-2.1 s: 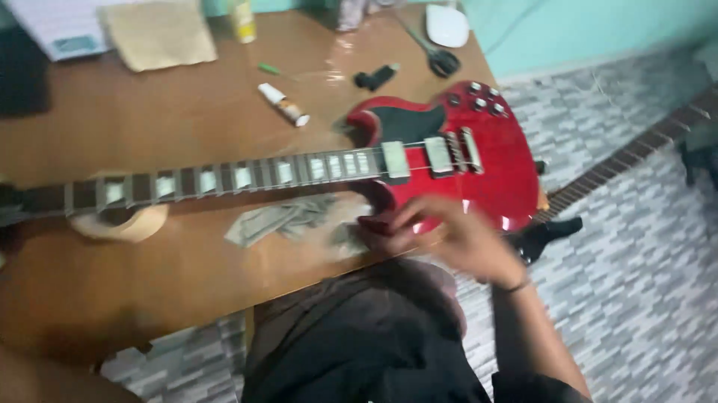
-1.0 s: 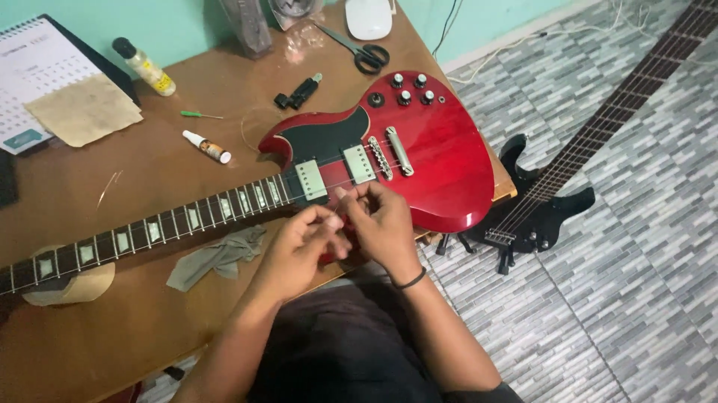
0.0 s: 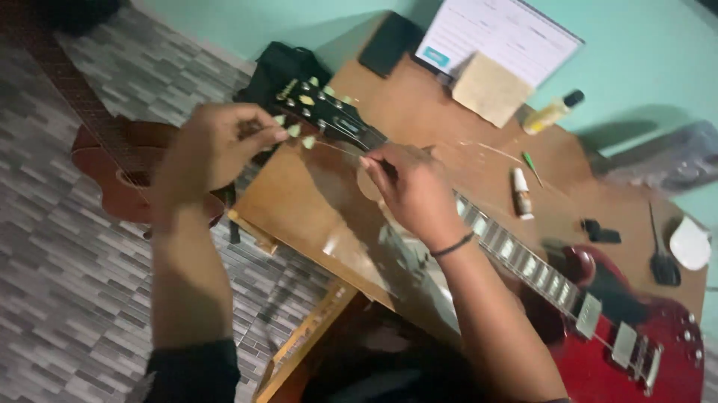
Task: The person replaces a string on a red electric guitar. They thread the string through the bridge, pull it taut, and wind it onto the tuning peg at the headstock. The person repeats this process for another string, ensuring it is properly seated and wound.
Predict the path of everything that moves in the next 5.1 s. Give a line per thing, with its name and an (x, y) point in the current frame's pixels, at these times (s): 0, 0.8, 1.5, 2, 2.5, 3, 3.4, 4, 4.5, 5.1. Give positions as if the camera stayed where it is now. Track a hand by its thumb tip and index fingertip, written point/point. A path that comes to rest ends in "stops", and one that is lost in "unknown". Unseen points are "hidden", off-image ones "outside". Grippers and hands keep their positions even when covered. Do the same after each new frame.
thin metal guitar string: (365, 158) (339, 126) (318, 114) stops
left hand: (288, 133)/(286, 149) (299, 104)/(301, 103) (297, 110)/(297, 112) (301, 111)/(302, 111) (302, 110)/(301, 111) (298, 110)/(297, 112) (298, 111)/(297, 112) (300, 110)/(301, 109) (289, 105)/(287, 112) (295, 110)/(296, 114)
right hand: (366, 162)/(369, 170) (312, 105)/(318, 114) (328, 113)/(332, 114) (330, 112)/(336, 113) (332, 110)/(339, 113) (328, 111)/(335, 111) (330, 110)/(339, 112) (321, 110)/(324, 115) (328, 115)/(332, 119) (327, 114)/(326, 119)

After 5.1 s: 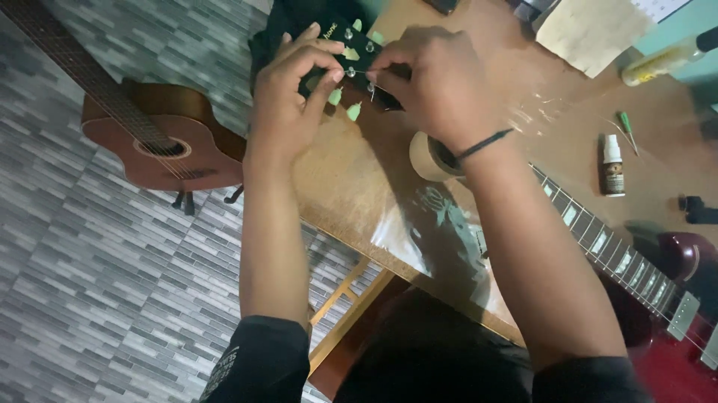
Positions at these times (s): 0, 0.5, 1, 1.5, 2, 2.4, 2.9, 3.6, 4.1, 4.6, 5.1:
thin metal guitar string: (363, 73) (370, 77) (360, 76) (493, 174) (493, 173) (403, 99) (428, 113) (424, 113) (493, 169) stops
right hand: (377, 72)/(377, 78) (390, 78)/(390, 86) (373, 72)/(372, 79) (343, 116)/(326, 117) (338, 98)/(321, 111) (422, 141)/(411, 143) (446, 110)/(453, 112) (441, 113)/(449, 118) (355, 142)/(341, 153) (338, 95)/(323, 108) (335, 95)/(322, 118)

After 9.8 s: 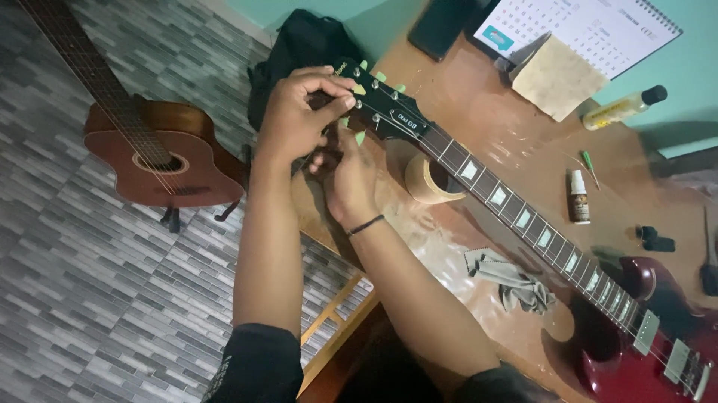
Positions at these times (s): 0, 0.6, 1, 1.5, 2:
right hand: (341, 125)/(332, 136) (344, 125)/(349, 136) (347, 125)/(329, 133) (339, 122)/(337, 140) (348, 128)/(329, 133)

